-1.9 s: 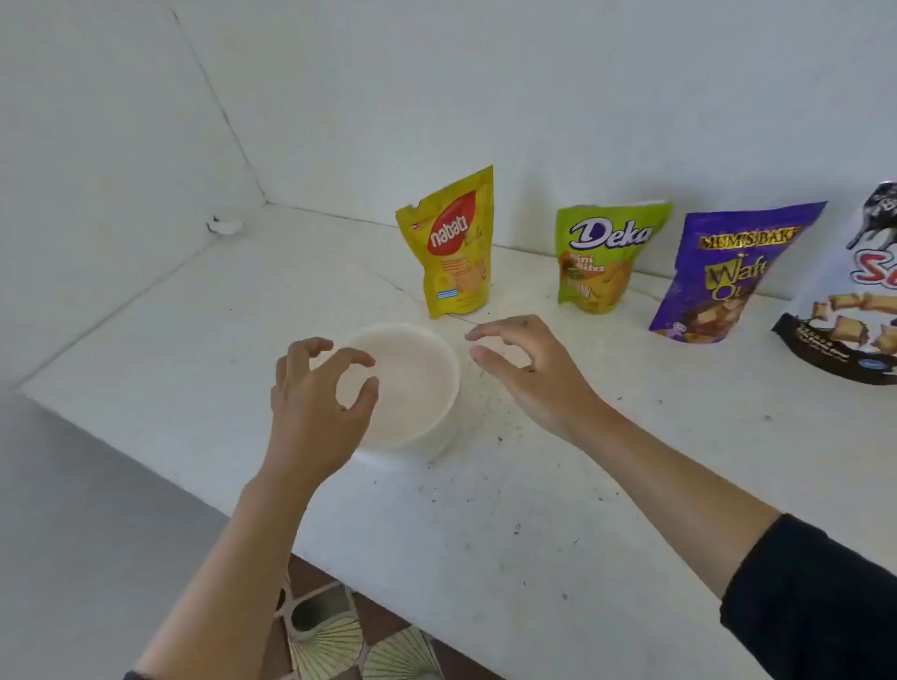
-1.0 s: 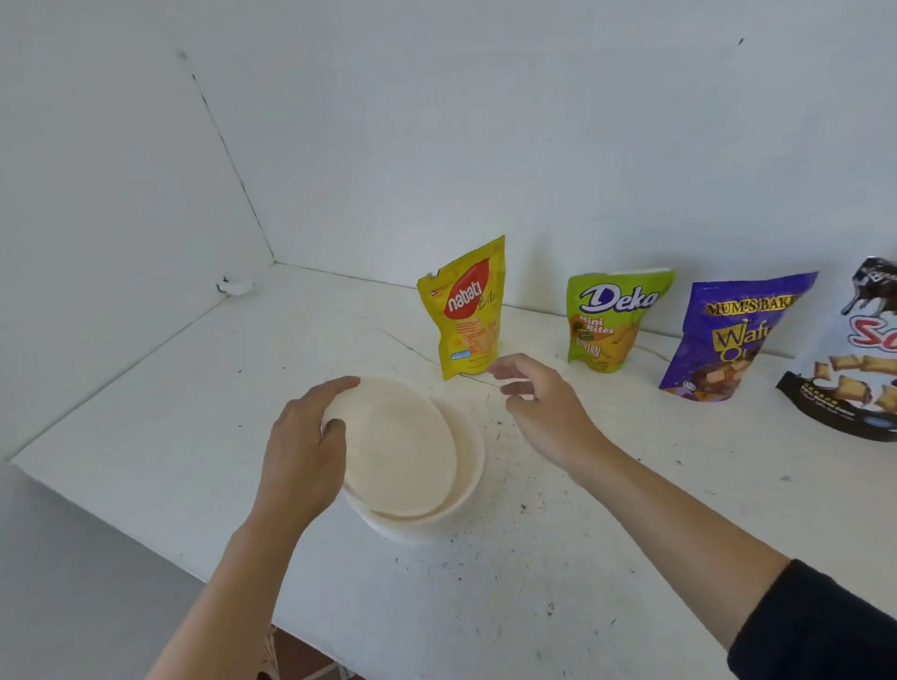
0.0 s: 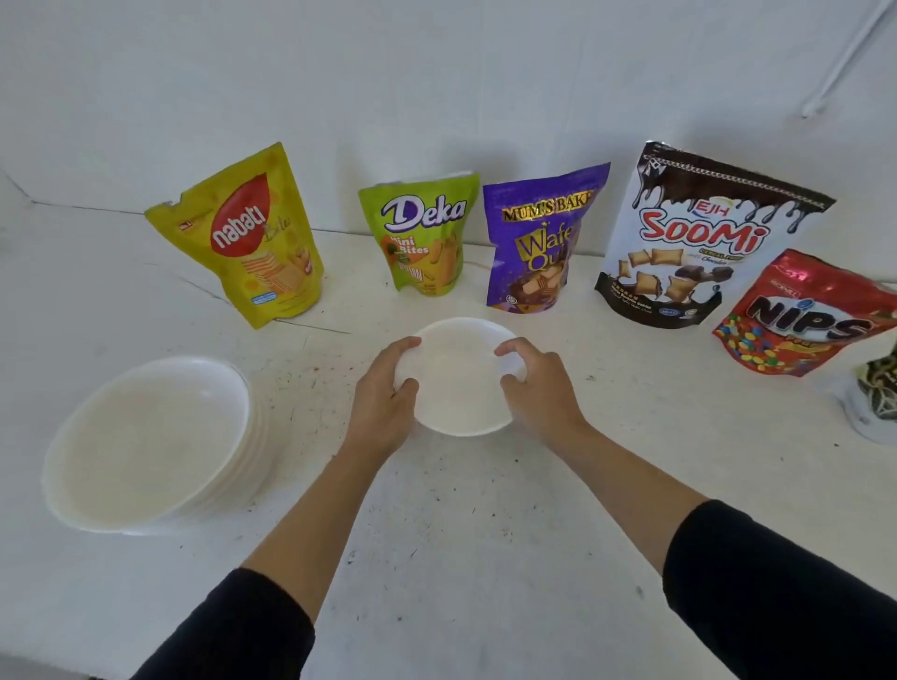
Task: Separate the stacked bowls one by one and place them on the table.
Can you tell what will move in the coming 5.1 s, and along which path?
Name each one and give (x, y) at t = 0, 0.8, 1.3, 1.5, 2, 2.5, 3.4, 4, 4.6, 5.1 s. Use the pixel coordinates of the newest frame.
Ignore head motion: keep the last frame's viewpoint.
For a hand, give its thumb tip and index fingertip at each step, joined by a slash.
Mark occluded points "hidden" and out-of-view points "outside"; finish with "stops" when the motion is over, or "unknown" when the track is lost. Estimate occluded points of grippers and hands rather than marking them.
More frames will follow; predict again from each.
shallow white bowl: (149, 443) (149, 443) (149, 443) (113, 452) (121, 448) (147, 351) (668, 379) (615, 391) (602, 392) (602, 392)
left hand: (405, 385)/(417, 340) (219, 293)/(221, 282) (118, 442)/(124, 412) (73, 480)/(108, 407) (70, 472)/(102, 407) (84, 372)/(113, 297) (586, 376)/(610, 336) (558, 396)/(566, 352) (489, 279)/(499, 260) (108, 412)/(118, 390)
right hand: (512, 378)/(492, 348) (301, 307)/(293, 281) (205, 433)/(193, 402) (240, 432)/(202, 390) (241, 428)/(207, 380) (284, 342)/(239, 290) (714, 397)/(700, 350) (654, 405)/(645, 362) (551, 294)/(557, 252) (207, 382)/(199, 345)

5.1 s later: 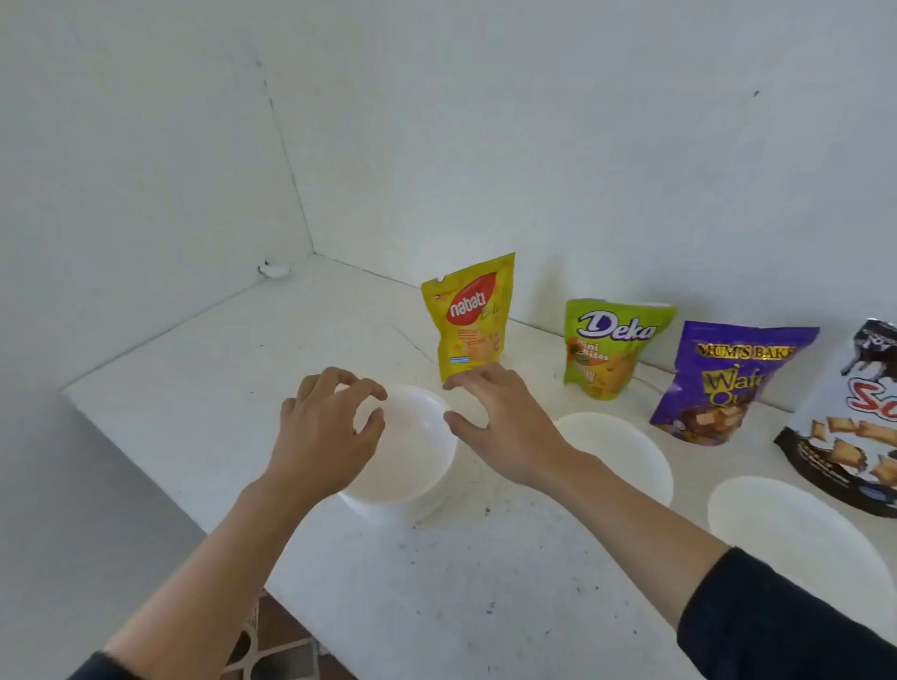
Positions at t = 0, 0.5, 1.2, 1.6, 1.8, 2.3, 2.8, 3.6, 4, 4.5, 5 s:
shallow white bowl: (397, 444) (390, 442) (425, 382) (619, 403) (784, 465) outside outside outside outside stops
left hand: (377, 410)/(383, 398) (341, 448)/(348, 426) (367, 373)/(385, 349) (558, 382)/(581, 353) (706, 429)/(738, 396) outside outside outside outside (571, 397)/(571, 386) (367, 422)/(371, 407)
right hand: (446, 412)/(444, 383) (433, 443)/(425, 412) (492, 386)/(463, 353) (713, 431)/(681, 377) outside/(869, 439) outside outside outside outside (652, 437)/(648, 415) (437, 429)/(435, 415)

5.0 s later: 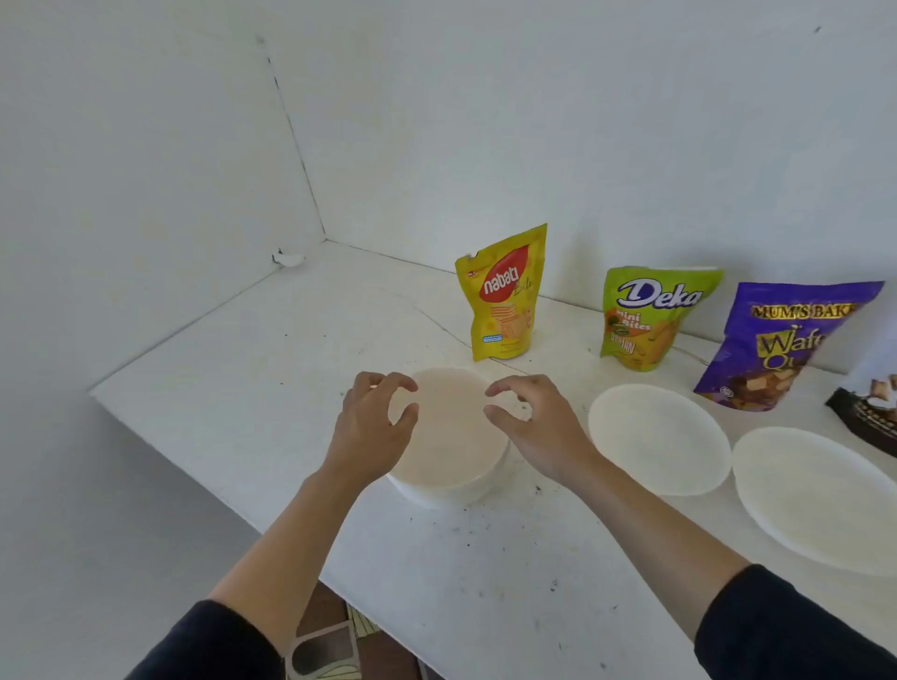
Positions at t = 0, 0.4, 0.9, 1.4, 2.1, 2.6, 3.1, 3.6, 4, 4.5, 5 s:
deep white bowl: (446, 430) (442, 427) (442, 431) (441, 432) (445, 429) (518, 400) (655, 549) (650, 610) (632, 592) stops
deep white bowl: hidden hidden hidden hidden (453, 471) (453, 471) (453, 471) (453, 471) (453, 471) (439, 443) (440, 428)
left hand: (414, 405)/(416, 390) (374, 423)/(404, 383) (370, 420)/(400, 385) (364, 426)/(392, 389) (367, 424)/(397, 386) (437, 372)/(474, 332) (559, 489)/(610, 460) (578, 545)/(613, 526) (464, 433)/(476, 424) (390, 449)/(396, 412) (376, 427)/(401, 397)
right hand: (488, 408)/(484, 394) (498, 429)/(478, 396) (501, 429)/(479, 395) (502, 426)/(479, 394) (513, 423)/(487, 387) (599, 400)/(566, 358) (735, 555)/(694, 503) (707, 604)/(688, 565) (582, 449)/(577, 437) (491, 446)/(478, 410) (515, 440)/(483, 394)

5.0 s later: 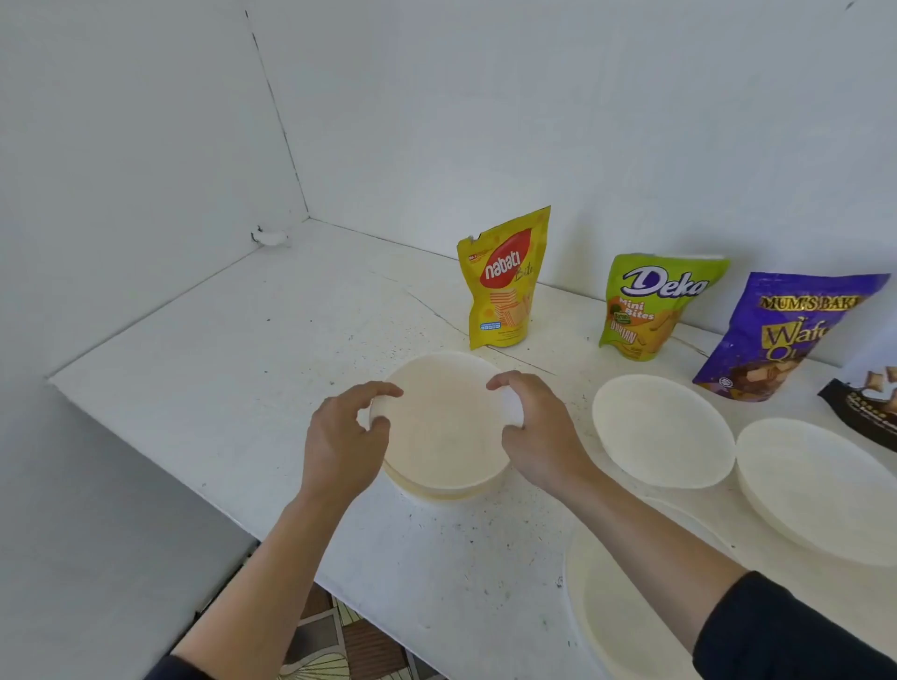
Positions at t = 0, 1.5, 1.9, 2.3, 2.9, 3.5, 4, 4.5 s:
shallow white bowl: (821, 487) (821, 487) (821, 487) (821, 487) (836, 491) (858, 495) (880, 505) (880, 505)
deep white bowl: (446, 422) outside outside outside outside stops
left hand: (375, 420)/(402, 389) (823, 666)/(883, 624) (780, 659)/(820, 611) (774, 642)/(822, 598) (830, 532)/(790, 474) (847, 554)/(841, 521) (766, 418)/(768, 418) (416, 411)/(416, 399)
right hand: (522, 434)/(489, 386) outside outside outside outside outside (866, 472)/(862, 458) (505, 412)/(498, 399)

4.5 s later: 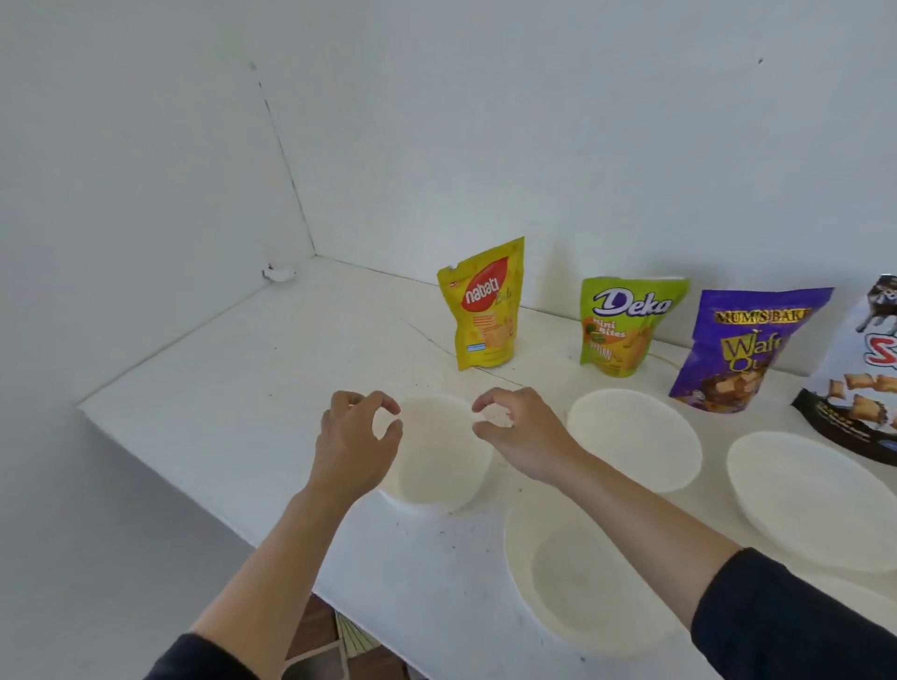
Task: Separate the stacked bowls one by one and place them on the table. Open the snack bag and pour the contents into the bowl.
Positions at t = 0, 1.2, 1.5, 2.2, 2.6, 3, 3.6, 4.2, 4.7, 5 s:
deep white bowl: (433, 454) (709, 410) outside outside outside outside outside outside outside hidden
blue 360 Kuaci snack bag: outside outside outside outside outside outside outside outside outside (731, 452)
left hand: (398, 422)/(398, 412) (605, 390)/(652, 355) outside outside outside outside outside outside outside (747, 366)/(762, 376)
right hand: (476, 421)/(471, 410) (821, 435)/(776, 407) outside outside outside outside outside outside outside (822, 374)/(833, 367)

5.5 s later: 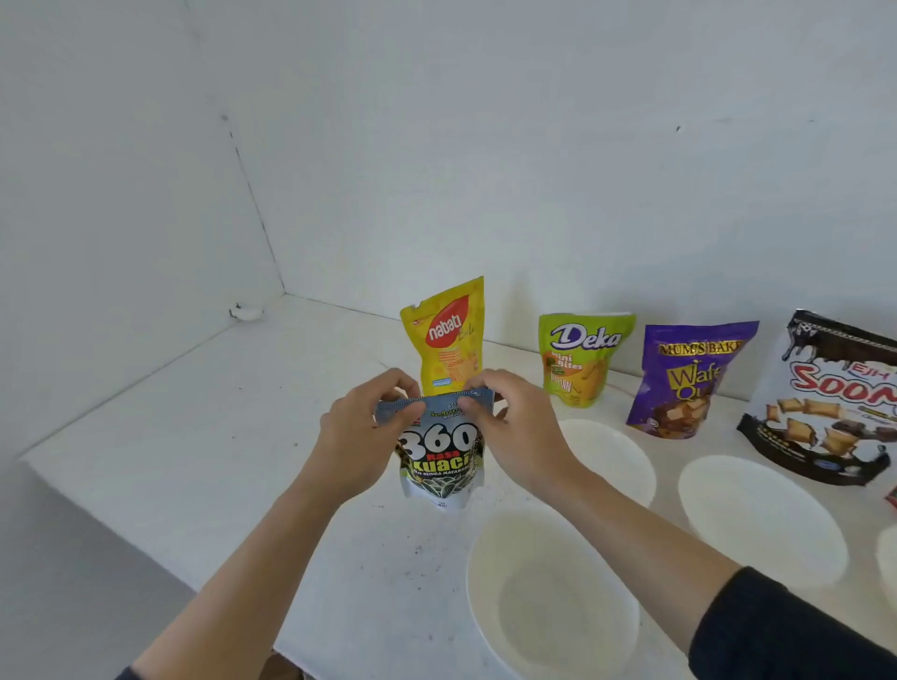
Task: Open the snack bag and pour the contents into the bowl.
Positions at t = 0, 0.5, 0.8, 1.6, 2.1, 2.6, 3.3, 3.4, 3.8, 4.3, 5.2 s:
blue 360 Kuaci snack bag: (442, 446) (416, 471) (414, 475) (406, 479) (404, 482) (402, 485) stops
left hand: (418, 398)/(413, 404) (393, 428)/(391, 434) (396, 434)/(395, 441) (368, 436)/(378, 453) (368, 452)/(368, 451) (362, 457)/(362, 442) (361, 461)/(363, 453) (361, 459)/(363, 454) (366, 455)/(363, 452) stops
right hand: (462, 396)/(461, 396) (434, 425)/(428, 421) (421, 435)/(407, 427) (406, 443)/(402, 439) (392, 445)/(388, 438) (381, 455)/(378, 451) (388, 450)/(374, 444) stops

